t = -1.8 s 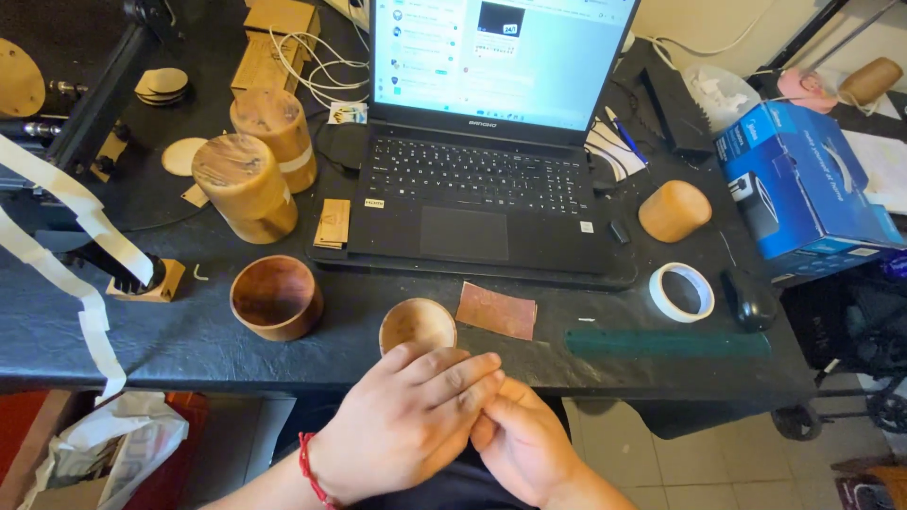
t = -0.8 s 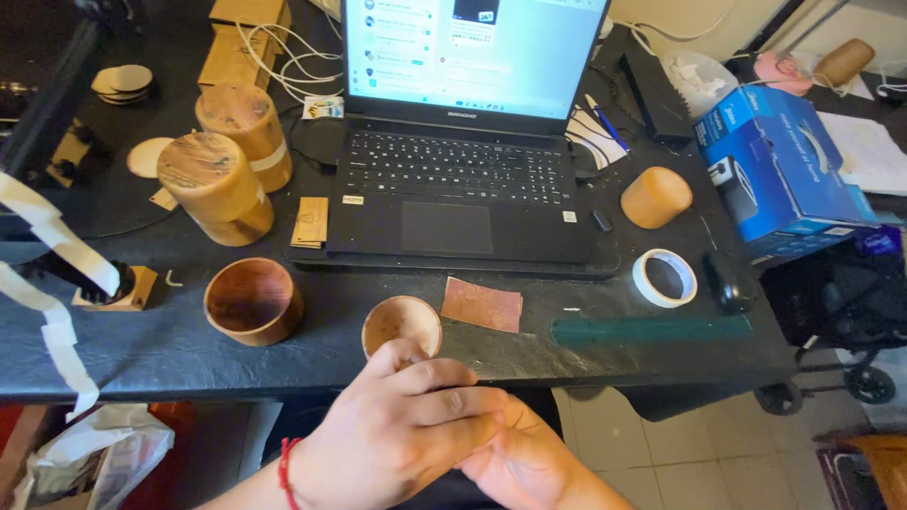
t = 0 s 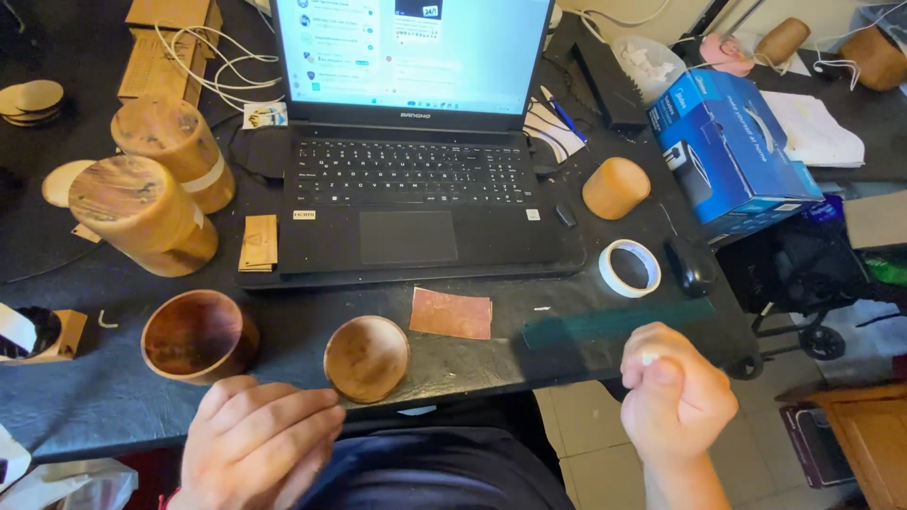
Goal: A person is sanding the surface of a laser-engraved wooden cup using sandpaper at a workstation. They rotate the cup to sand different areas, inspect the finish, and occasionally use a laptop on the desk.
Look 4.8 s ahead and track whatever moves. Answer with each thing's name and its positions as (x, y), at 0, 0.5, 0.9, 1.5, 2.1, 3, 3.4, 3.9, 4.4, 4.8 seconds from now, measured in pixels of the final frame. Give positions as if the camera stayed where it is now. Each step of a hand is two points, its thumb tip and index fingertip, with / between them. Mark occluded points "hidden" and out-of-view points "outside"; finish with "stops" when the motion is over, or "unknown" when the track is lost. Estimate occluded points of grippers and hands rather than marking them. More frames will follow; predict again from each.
light wooden engraved cup: (367, 358) (367, 358) (367, 358) (367, 358) (367, 358) (367, 358) (387, 380) (432, 366) (438, 382) (440, 391)
left hand: (335, 433)/(340, 411) (330, 412)/(331, 398) (327, 398)/(324, 389) (321, 394)/(322, 384) (304, 400)/(306, 387) (368, 420)/(304, 312) (383, 419)/(346, 303) (419, 412)/(397, 328) (424, 426)/(392, 338) (428, 441)/(411, 355)
right hand: (663, 364)/(632, 381) (716, 314)/(702, 310) (681, 289)/(684, 284) (686, 281)/(689, 272) (763, 104)/(844, 39) (500, 346)/(483, 351) (437, 410)/(432, 320) (485, 349)/(414, 329) (492, 352)/(410, 345) (495, 358)/(409, 352)

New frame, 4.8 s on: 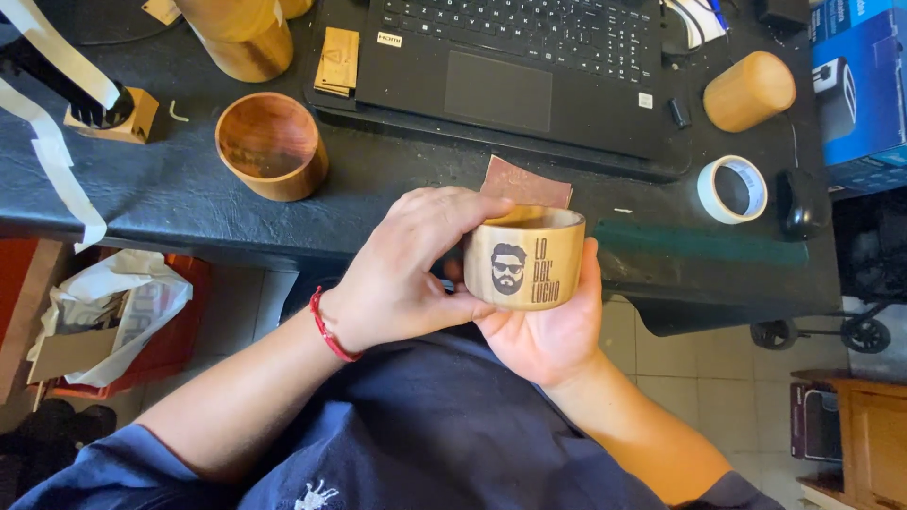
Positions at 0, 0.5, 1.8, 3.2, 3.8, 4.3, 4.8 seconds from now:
light wooden engraved cup: (526, 258) (505, 272) (624, 309) (628, 285) outside hidden hidden
left hand: (508, 302)/(510, 208) (501, 359)/(490, 249) (368, 295)/(414, 237) (573, 368)/(615, 297) (486, 271)/(498, 244) (501, 254)/(514, 240) (308, 190)/(293, 168)
right hand: (590, 240)/(494, 215) (578, 261)/(487, 228) (725, 426)/(624, 416) (586, 363)/(600, 294) (877, 50)/outside unknown

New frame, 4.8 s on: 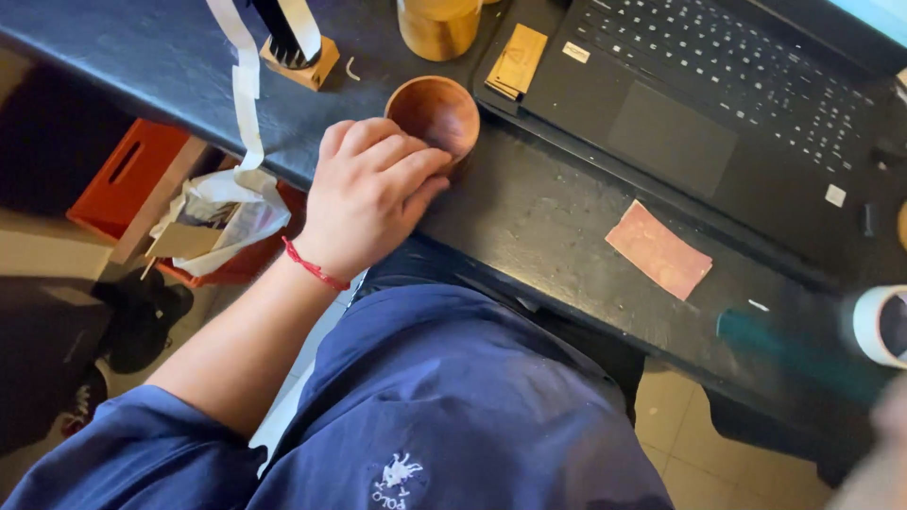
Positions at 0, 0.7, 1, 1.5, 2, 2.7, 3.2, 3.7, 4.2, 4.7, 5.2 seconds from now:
darker wooden engraved cup: (432, 125) (621, 256) (619, 268) (620, 280) (614, 314) (589, 303) (545, 223) (544, 230) (553, 247) stops
reddish sandpaper piece: (659, 249) (659, 249) (659, 249) (659, 249) (659, 249) (659, 249) (659, 249) (631, 237) (655, 300) (660, 308) (671, 267)
left hand: (453, 183)/(450, 159) (573, 311)/(593, 205) (583, 331)/(599, 215) (581, 350)/(615, 260) (577, 393)/(627, 244) (571, 373)/(603, 252) (542, 281)/(541, 193) (537, 288)/(542, 196) (537, 304)/(554, 206) (536, 296)/(567, 195) (539, 300)/(575, 188)
right hand: (897, 327)/(898, 294) (675, 314)/(596, 237) (678, 327)/(602, 241) (675, 324)/(605, 252) (664, 287)/(584, 247) (639, 282)/(553, 275) (662, 307)/(675, 275) (629, 264)/(638, 233) (598, 333)/(624, 308) (692, 330)/(678, 342) (734, 279)/(743, 255)

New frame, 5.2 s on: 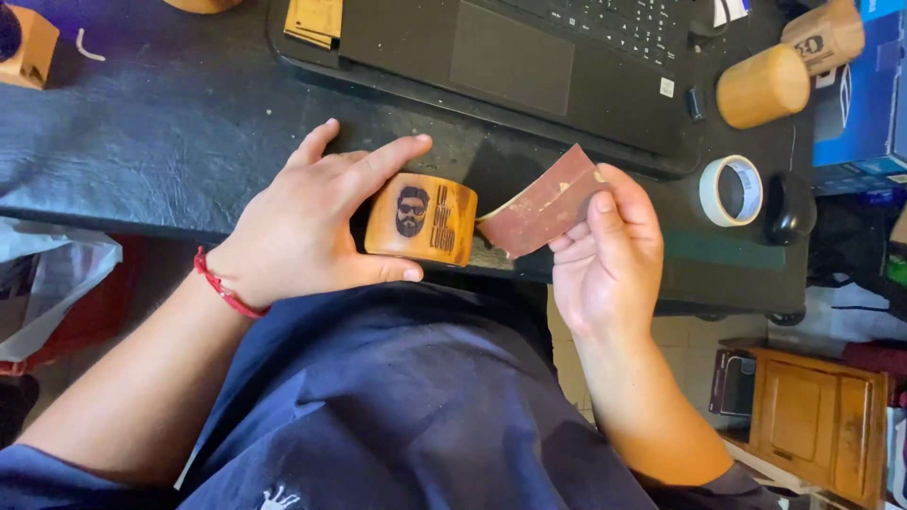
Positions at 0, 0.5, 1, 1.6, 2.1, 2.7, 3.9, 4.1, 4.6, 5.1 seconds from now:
reddish sandpaper piece: (543, 203) (472, 219) (462, 205) (464, 186) (503, 205) stops
black computer mouse: (789, 208) (789, 208) (789, 208) (789, 208) (789, 208) (786, 189) (784, 194) stops
left hand: (422, 284)/(424, 146) (412, 295)/(418, 148) (417, 294)/(405, 192) (412, 290)/(400, 187) (407, 288)/(406, 198) stops
right hand: (600, 200)/(602, 174) (462, 268)/(464, 267) (451, 292)/(448, 289) (454, 271)/(448, 264) (643, 219)/(666, 161) (770, 191)/(796, 167) (772, 197)/(807, 175) stops

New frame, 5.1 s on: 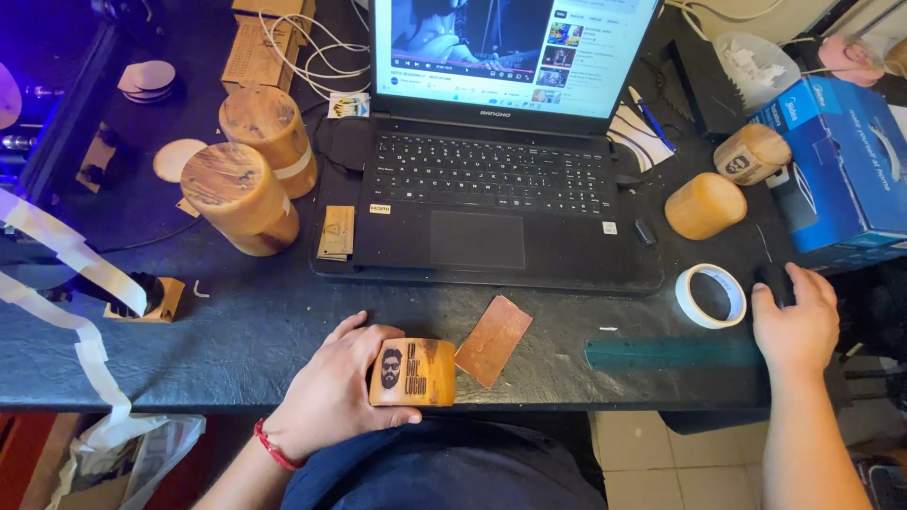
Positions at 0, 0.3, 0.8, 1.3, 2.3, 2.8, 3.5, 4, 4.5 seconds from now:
left hand: (424, 423)/(404, 348) (424, 423)/(404, 345) (429, 415)/(408, 325) (428, 416)/(409, 327) (430, 417)/(410, 320) (425, 424)/(401, 298) (373, 375)/(392, 279) (451, 200)/(431, 158) (450, 195)/(436, 162)
right hand: (764, 288)/(791, 267) (765, 286)/(793, 267) (769, 286)/(800, 269) (769, 286)/(803, 269) (762, 284)/(781, 262) (762, 283)/(780, 263) (780, 278)/(807, 255) (519, 241)/(518, 202) (476, 218)/(479, 190)

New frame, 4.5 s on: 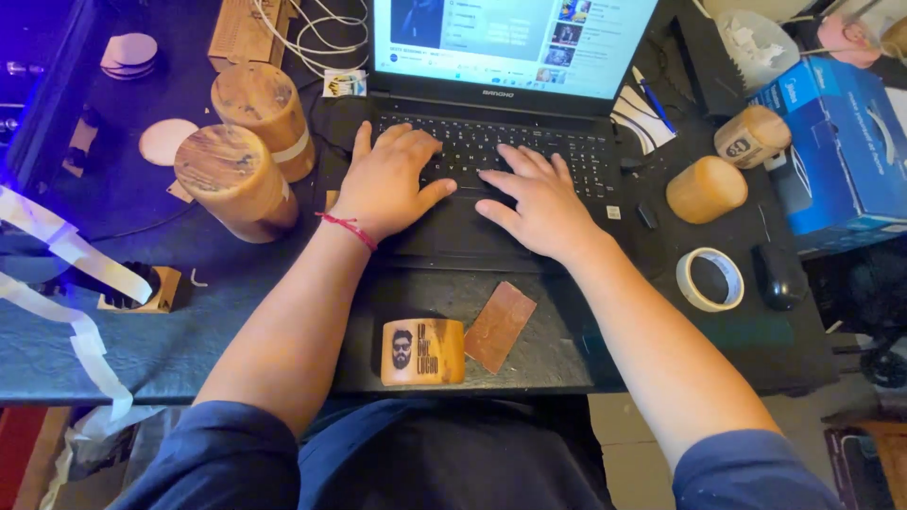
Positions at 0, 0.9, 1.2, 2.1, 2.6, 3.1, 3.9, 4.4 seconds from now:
right hand: (481, 205)/(483, 176) (505, 184)/(512, 161) (508, 185)/(515, 163) (555, 191)/(560, 167) (548, 201)/(554, 177) (517, 192)/(525, 166) (506, 180)/(524, 152) (490, 173)/(505, 153)

